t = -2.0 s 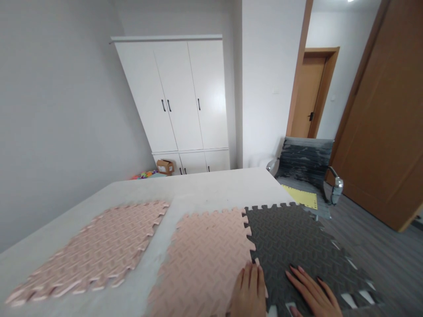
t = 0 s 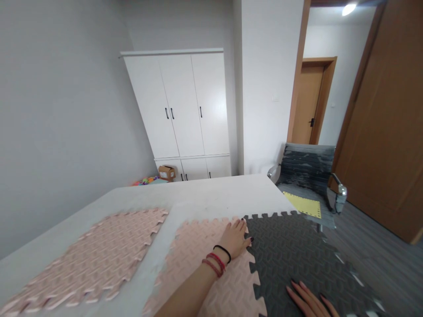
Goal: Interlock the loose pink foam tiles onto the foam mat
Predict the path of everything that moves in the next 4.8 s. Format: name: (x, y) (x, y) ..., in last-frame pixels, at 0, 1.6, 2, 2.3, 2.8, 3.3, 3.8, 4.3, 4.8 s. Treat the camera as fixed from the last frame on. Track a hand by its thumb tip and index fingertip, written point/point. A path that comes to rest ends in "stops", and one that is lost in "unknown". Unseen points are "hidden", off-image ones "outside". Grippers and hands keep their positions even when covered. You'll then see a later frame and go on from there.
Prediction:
pink foam tile: (101, 256) (122, 229) (225, 179) (259, 196) stops
left hand: (253, 239)/(248, 223) (133, 226)/(133, 220) (210, 198)/(213, 189) (247, 221)/(254, 217) (249, 216)/(255, 218) (254, 217)/(255, 215) (254, 221)/(260, 214) (258, 222)/(263, 214) (268, 224)/(266, 217)

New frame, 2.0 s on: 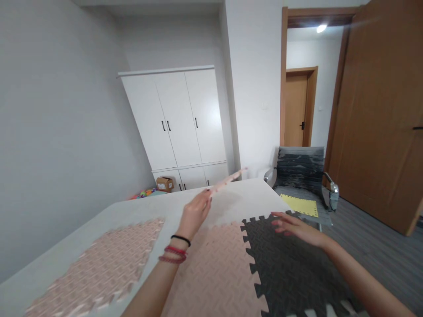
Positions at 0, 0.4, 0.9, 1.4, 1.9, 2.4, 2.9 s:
pink foam tile: (221, 184) (254, 198) (258, 198) stops
left hand: (209, 203)/(211, 195) (245, 223)/(252, 219) (247, 219)/(253, 220) (251, 219)/(252, 217) (252, 223)/(257, 216) (256, 223)/(260, 215) (266, 225)/(263, 218)
right hand: (281, 224)/(274, 216) (296, 203)/(295, 204) (289, 210)/(292, 213) (289, 210)/(290, 204) (288, 210)/(291, 211) (291, 210)/(293, 213) (293, 210)/(291, 211)

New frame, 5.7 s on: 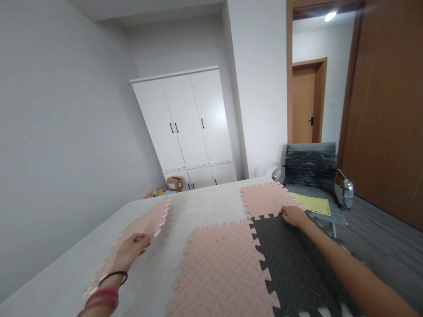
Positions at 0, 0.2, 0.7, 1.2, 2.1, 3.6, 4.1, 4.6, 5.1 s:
pink foam tile: hidden (185, 188) (232, 216) (233, 215) (223, 206) (221, 206) stops
right hand: (285, 214)/(284, 213) (287, 214)/(285, 214) (287, 217)/(284, 214) (268, 228)/(271, 224) (254, 214)/(253, 212) (247, 213)/(250, 210) (247, 215)/(249, 211) (247, 217)/(249, 213) (242, 221)/(243, 211)

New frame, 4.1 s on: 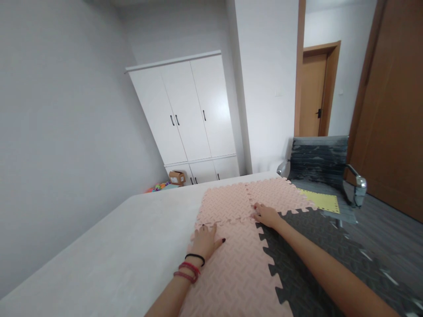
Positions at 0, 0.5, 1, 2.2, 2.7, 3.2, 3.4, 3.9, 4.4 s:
left hand: (223, 239)/(216, 224) (223, 240)/(222, 220) (230, 244)/(223, 223) (224, 236)/(221, 224) (212, 227)/(213, 218) stops
right hand: (254, 215)/(256, 209) (253, 216)/(255, 211) (248, 221)/(249, 210) (238, 216)/(243, 206) (241, 217)/(245, 205) (238, 204)/(245, 200) (240, 199)/(244, 192) (236, 194)/(242, 188) (235, 190)/(240, 186)

